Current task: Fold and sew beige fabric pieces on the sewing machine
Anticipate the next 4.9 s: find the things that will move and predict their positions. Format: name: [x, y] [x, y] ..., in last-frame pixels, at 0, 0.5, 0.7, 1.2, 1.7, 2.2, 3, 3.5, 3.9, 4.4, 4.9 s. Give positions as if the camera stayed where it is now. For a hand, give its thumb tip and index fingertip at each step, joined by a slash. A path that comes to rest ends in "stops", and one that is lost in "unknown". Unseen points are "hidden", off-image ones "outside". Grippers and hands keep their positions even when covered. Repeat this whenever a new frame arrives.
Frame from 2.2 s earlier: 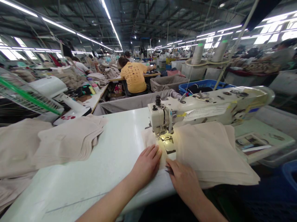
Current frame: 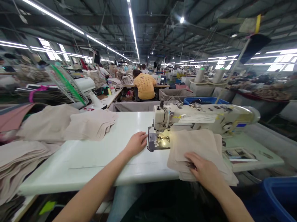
beige fabric piece: [194, 150] [195, 147] [196, 145] [188, 142] [156, 148] [149, 142] [146, 145] stops
dark thread snips: [191, 164] [191, 157] [192, 157] [169, 168] [173, 173] [172, 151] [168, 156] stops
left hand: [146, 140]/[149, 137] [146, 139]/[149, 140] [147, 139]/[149, 140] [165, 156]/[172, 150] [138, 156]/[143, 158] [135, 149]/[131, 156] [131, 149]/[131, 147] [130, 151]/[129, 148] [129, 151]/[130, 154] [129, 150]/[131, 153] [129, 149]/[132, 152]
right hand: [194, 166]/[184, 158] [192, 157]/[187, 156] [192, 157]/[187, 156] [175, 164]/[170, 165] [168, 182]/[163, 162] [164, 149]/[169, 148] [161, 153]/[160, 153] stops

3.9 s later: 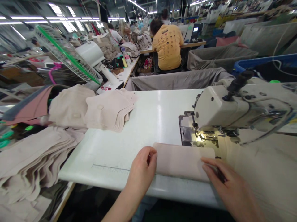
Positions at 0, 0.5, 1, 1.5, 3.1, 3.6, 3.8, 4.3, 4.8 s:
beige fabric piece: [183, 162] [183, 161] [183, 161] [181, 159] [187, 145] [192, 135] [192, 135] [190, 133] [188, 126]
dark thread snips: [219, 173] [219, 173] [219, 173] [219, 170] [203, 170] [199, 164] [199, 162] [198, 156] [200, 160]
left hand: [154, 154]/[156, 156] [155, 152]/[158, 155] [155, 151]/[159, 154] [157, 149]/[160, 151] [185, 132]/[179, 124] unknown
right hand: [206, 166]/[202, 162] [205, 165]/[202, 161] [205, 165]/[202, 161] [206, 162]/[202, 159] [201, 168]/[198, 159] [199, 160]/[196, 154] [199, 160]/[196, 153] [199, 156]/[196, 152] [201, 159]/[195, 148]

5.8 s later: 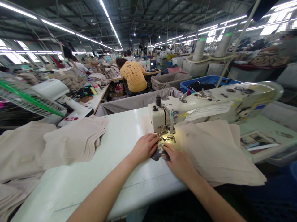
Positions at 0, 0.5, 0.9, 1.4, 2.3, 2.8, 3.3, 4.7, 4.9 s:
beige fabric piece: [153, 131] [143, 156] [142, 153] [142, 140] [140, 140] [138, 153] [145, 158] [142, 149] [142, 149]
dark thread snips: [166, 156] [170, 164] [170, 165] [165, 150] [165, 159] [170, 158] [170, 172] [167, 159] [166, 157]
left hand: [158, 145]/[161, 140] [165, 165]/[168, 159] [164, 164]/[167, 157] [160, 146]/[161, 145] [157, 147]/[161, 139] [152, 160]/[161, 155] [135, 152]/[132, 153] [162, 150]/[164, 143] [162, 151]/[164, 145]
right hand: [167, 156]/[162, 149] [171, 163]/[164, 154] [170, 163]/[165, 155] [166, 151]/[162, 147] [166, 159]/[163, 153] [172, 158]/[165, 151] [176, 172]/[163, 164] [173, 157]/[163, 153] [173, 157]/[163, 153]

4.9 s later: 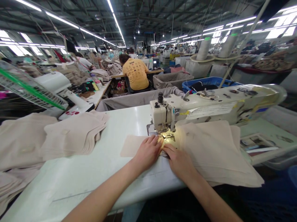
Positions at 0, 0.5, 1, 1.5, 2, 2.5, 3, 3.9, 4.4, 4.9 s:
beige fabric piece: [141, 146] [142, 139] [142, 133] [142, 133] [160, 168] [160, 164] [157, 150] [157, 146] [157, 145] [150, 154]
dark thread snips: [165, 155] [165, 153] [164, 151] [164, 155] [166, 158] [169, 169] [164, 149] [173, 161] stops
left hand: [161, 149]/[163, 142] [161, 152]/[161, 153] [159, 142]/[161, 141] [157, 143]/[161, 138] [160, 152]/[161, 151] [161, 163]/[164, 157] [159, 146]/[159, 146] [158, 148]/[161, 141] [159, 150]/[159, 140] [153, 177]/[157, 166]
right hand: [171, 155]/[161, 150] [170, 153]/[161, 148] [170, 151]/[161, 147] [170, 155]/[162, 147] [170, 157]/[162, 151] [174, 168]/[164, 160] [167, 148]/[162, 148] [179, 162]/[171, 153] stops

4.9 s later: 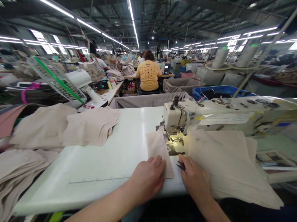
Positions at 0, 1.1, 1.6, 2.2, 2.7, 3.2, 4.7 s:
beige fabric piece: [159, 153] [159, 152] [159, 152] [160, 158] [164, 161] [166, 159] [167, 161]
dark thread snips: [181, 165] [179, 165] [176, 164] [177, 164] [179, 160] [174, 159] [176, 163]
right hand: [186, 166]/[179, 157] [185, 165]/[179, 157] [185, 164]/[179, 162] [182, 165]/[179, 162] [183, 162]/[179, 156] [177, 161]/[170, 153] [181, 164]/[173, 157]

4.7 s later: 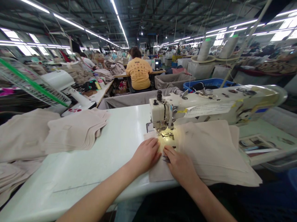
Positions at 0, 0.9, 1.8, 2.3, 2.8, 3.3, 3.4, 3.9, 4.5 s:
beige fabric piece: [159, 157] [156, 146] [156, 145] [155, 144] [156, 142] [150, 151] [149, 151] [148, 153] [145, 115]
dark thread snips: [166, 158] [163, 146] [163, 148] [165, 153] [170, 161] [170, 163] [170, 164] [168, 163] [183, 163]
left hand: [160, 153]/[162, 146] [159, 146]/[160, 145] [158, 145]/[160, 141] [158, 145]/[160, 140] [158, 145]/[160, 138] [151, 160]/[154, 150] [151, 170]/[155, 159] [147, 179]/[154, 164] [148, 134]/[151, 129]
right hand: [171, 159]/[163, 153] [165, 147]/[160, 144] [165, 149]/[160, 143] [167, 153]/[163, 150] [173, 158]/[166, 153] [172, 160]/[166, 155] [172, 161]/[165, 155] [170, 160]/[164, 157] [182, 159]/[174, 153]

